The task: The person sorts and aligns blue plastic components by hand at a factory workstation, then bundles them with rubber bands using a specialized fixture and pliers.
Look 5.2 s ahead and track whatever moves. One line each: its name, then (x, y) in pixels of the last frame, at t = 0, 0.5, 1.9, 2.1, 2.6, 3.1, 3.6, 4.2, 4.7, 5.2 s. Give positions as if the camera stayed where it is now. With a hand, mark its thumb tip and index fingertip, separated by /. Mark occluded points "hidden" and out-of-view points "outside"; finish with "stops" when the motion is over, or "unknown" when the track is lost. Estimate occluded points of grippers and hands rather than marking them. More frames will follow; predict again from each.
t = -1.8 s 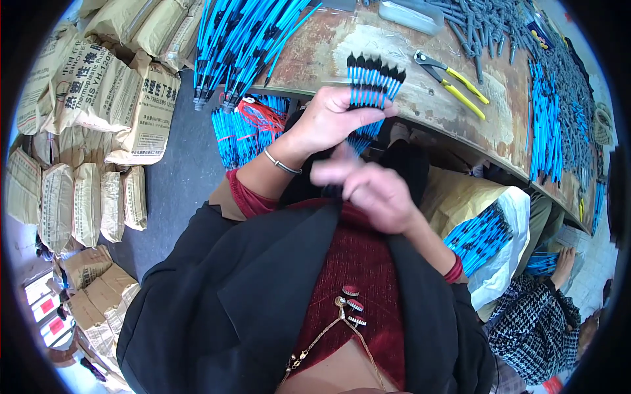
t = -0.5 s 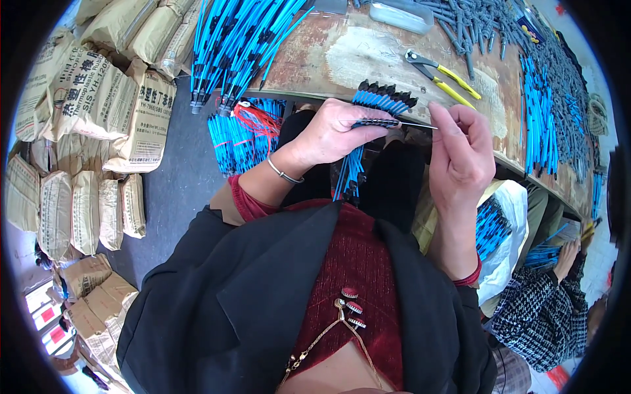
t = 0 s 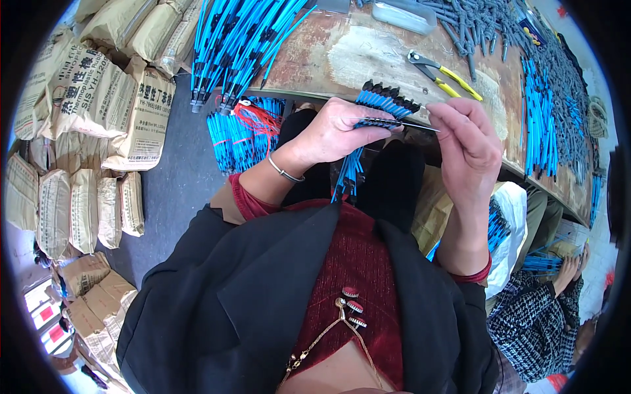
bundle of blue umbrella ribs with black ends: (367, 133) (366, 130) (364, 131) (365, 132) (370, 130) (379, 61) (359, 147) (369, 153) (368, 150) (362, 148)
thin metal wire: (406, 124) (402, 113) (386, 117) (387, 117) (382, 111) (363, 157) (340, 211) (348, 211) (348, 210) (339, 204)
thin metal wire: hidden hidden hidden hidden hidden hidden (365, 167) (378, 170) (376, 168) (366, 172)
left hand: (380, 134)/(392, 127) (380, 132)/(393, 124) (381, 134)/(395, 124) (383, 134)/(396, 126) (385, 129)/(395, 123) (389, 74)/(401, 67) (349, 169)/(361, 161) (353, 170)/(375, 161) stops
right hand: (436, 119)/(437, 106) (427, 111)/(428, 98) (405, 109)/(400, 84) (409, 107)/(402, 86) (434, 96)/(433, 85) (457, 54)/(459, 44) (406, 9)/(413, 13) (434, 111)/(428, 101) (428, 109)/(421, 99) (419, 97)/(409, 87)

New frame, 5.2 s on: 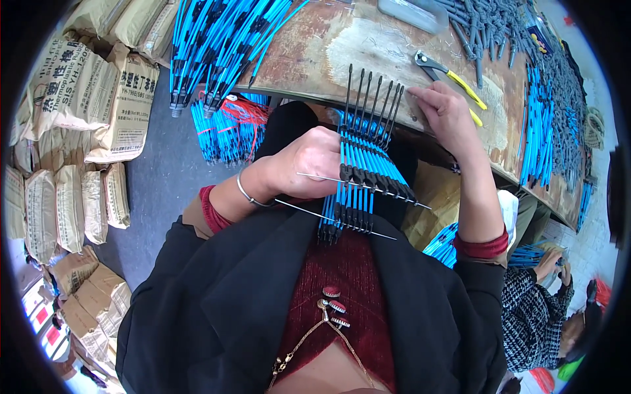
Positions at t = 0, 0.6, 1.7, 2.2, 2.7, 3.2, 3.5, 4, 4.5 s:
bundle of blue umbrella ribs with black ends: (362, 161) (356, 156) (348, 149) (348, 147) (344, 147) (344, 147) (344, 147) (342, 142) (341, 141)
thin metal wire: (336, 221) (338, 204) (336, 186) (334, 182) (334, 183) (334, 184) (329, 178) (325, 171) (325, 160)
thin metal wire: (366, 187) (363, 172) (365, 152) (362, 145) (359, 145) (362, 152) (358, 145) (354, 135) (353, 124)
thin metal wire: hidden hidden (387, 69) (377, 57) (368, 58) (371, 56) (370, 55) (367, 53) (357, 53)
left hand: (355, 186)/(375, 170) (359, 178)/(374, 173) (339, 169)/(368, 163) (342, 165)/(369, 160) (340, 166)/(365, 164) (342, 170)/(368, 163) (346, 171)/(366, 160) (349, 161)/(363, 153) (345, 165)/(363, 147)
right hand: (423, 101)/(414, 89) (410, 86)/(404, 77) (400, 75)/(398, 68) (389, 66)/(381, 51) (402, 69)/(357, 57) (400, 69)/(374, 64) (400, 70)/(376, 64) (394, 65)/(373, 60) (377, 71)/(352, 64)

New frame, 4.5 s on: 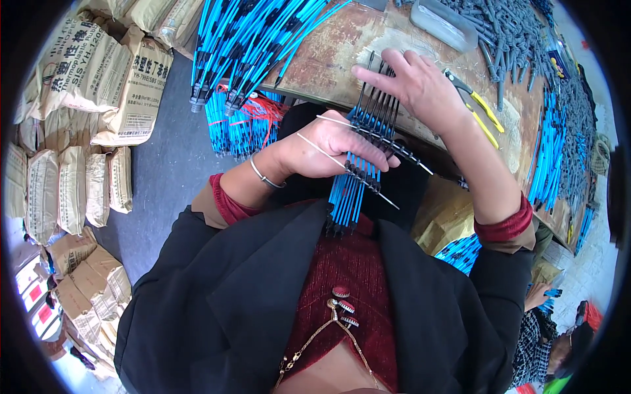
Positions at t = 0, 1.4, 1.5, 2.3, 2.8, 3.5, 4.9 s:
bundle of blue umbrella ribs with black ends: (364, 153) (370, 185) (369, 185) (366, 186) (362, 177) (376, 176) (362, 179)
thin metal wire: (380, 139) (395, 140) (395, 140) (398, 144) (394, 145) (396, 140) (388, 138)
left hand: (369, 179)/(386, 162) (385, 190)/(395, 177) (384, 190)/(394, 176) (380, 152)/(386, 146) (362, 139)/(373, 128) outside (351, 121)/(367, 100)
right hand: (404, 85)/(380, 74) (361, 174)/(390, 157) (359, 173)/(389, 157) (362, 163)/(382, 149) (361, 160)/(375, 151) (366, 159)/(386, 150) (356, 162)/(371, 149)

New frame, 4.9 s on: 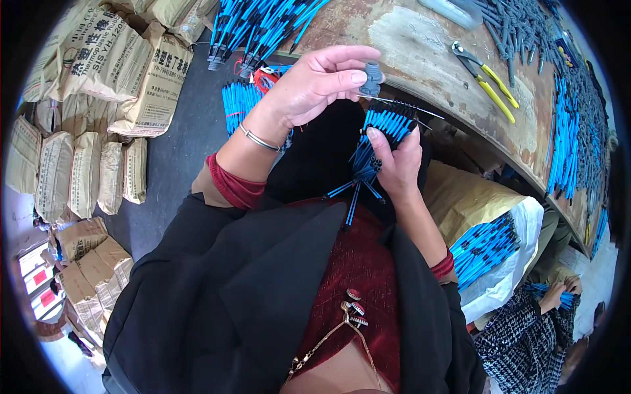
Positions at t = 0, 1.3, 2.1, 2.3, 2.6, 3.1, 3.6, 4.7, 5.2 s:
bundle of blue umbrella ribs with black ends: (378, 148) (375, 144) (375, 141) (371, 138) (369, 137) (366, 131) (363, 139) (364, 154) (382, 141)
thin metal wire: (402, 104) (401, 97) (386, 90) (385, 93) (381, 89) (363, 78) (365, 85) (382, 109) (380, 98)
gray plastic notched hub: (371, 80) (376, 77) (368, 82) (365, 83) (363, 80) (356, 72) (351, 86) (366, 114) (395, 80)
left hand: (363, 75)/(378, 59) (369, 106)/(377, 61) (366, 101)/(365, 71) (361, 103)/(363, 77) (359, 103)/(363, 73) (361, 92)/(352, 67) (346, 103)/(354, 74) (347, 136)/(371, 106) (402, 102)/(394, 74)
right hand: (371, 129)/(386, 118) (367, 122)/(388, 110) (370, 121)/(384, 109) (368, 121)/(383, 110) (364, 119)/(383, 109) (361, 112)/(381, 100) (364, 113)/(372, 101) (367, 133)/(350, 128) (391, 107)/(389, 105)

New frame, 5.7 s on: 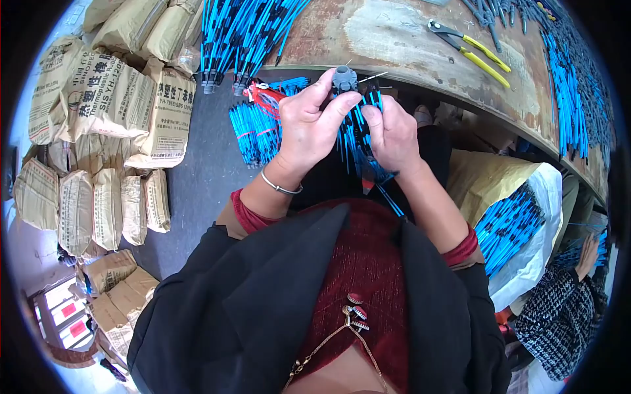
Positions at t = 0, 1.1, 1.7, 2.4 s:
bundle of blue umbrella ribs with black ends: (361, 133) (353, 138) (344, 145) (346, 156)
gray plastic notched hub: (344, 80) (334, 82) (325, 85) (318, 118)
left hand: (353, 97)/(341, 71) (341, 92)/(351, 78) (344, 93)/(346, 87) (337, 135)/(343, 111)
right hand: (362, 109)/(369, 100) (351, 109)/(362, 107) (340, 116)/(352, 115) (345, 134)/(344, 125)

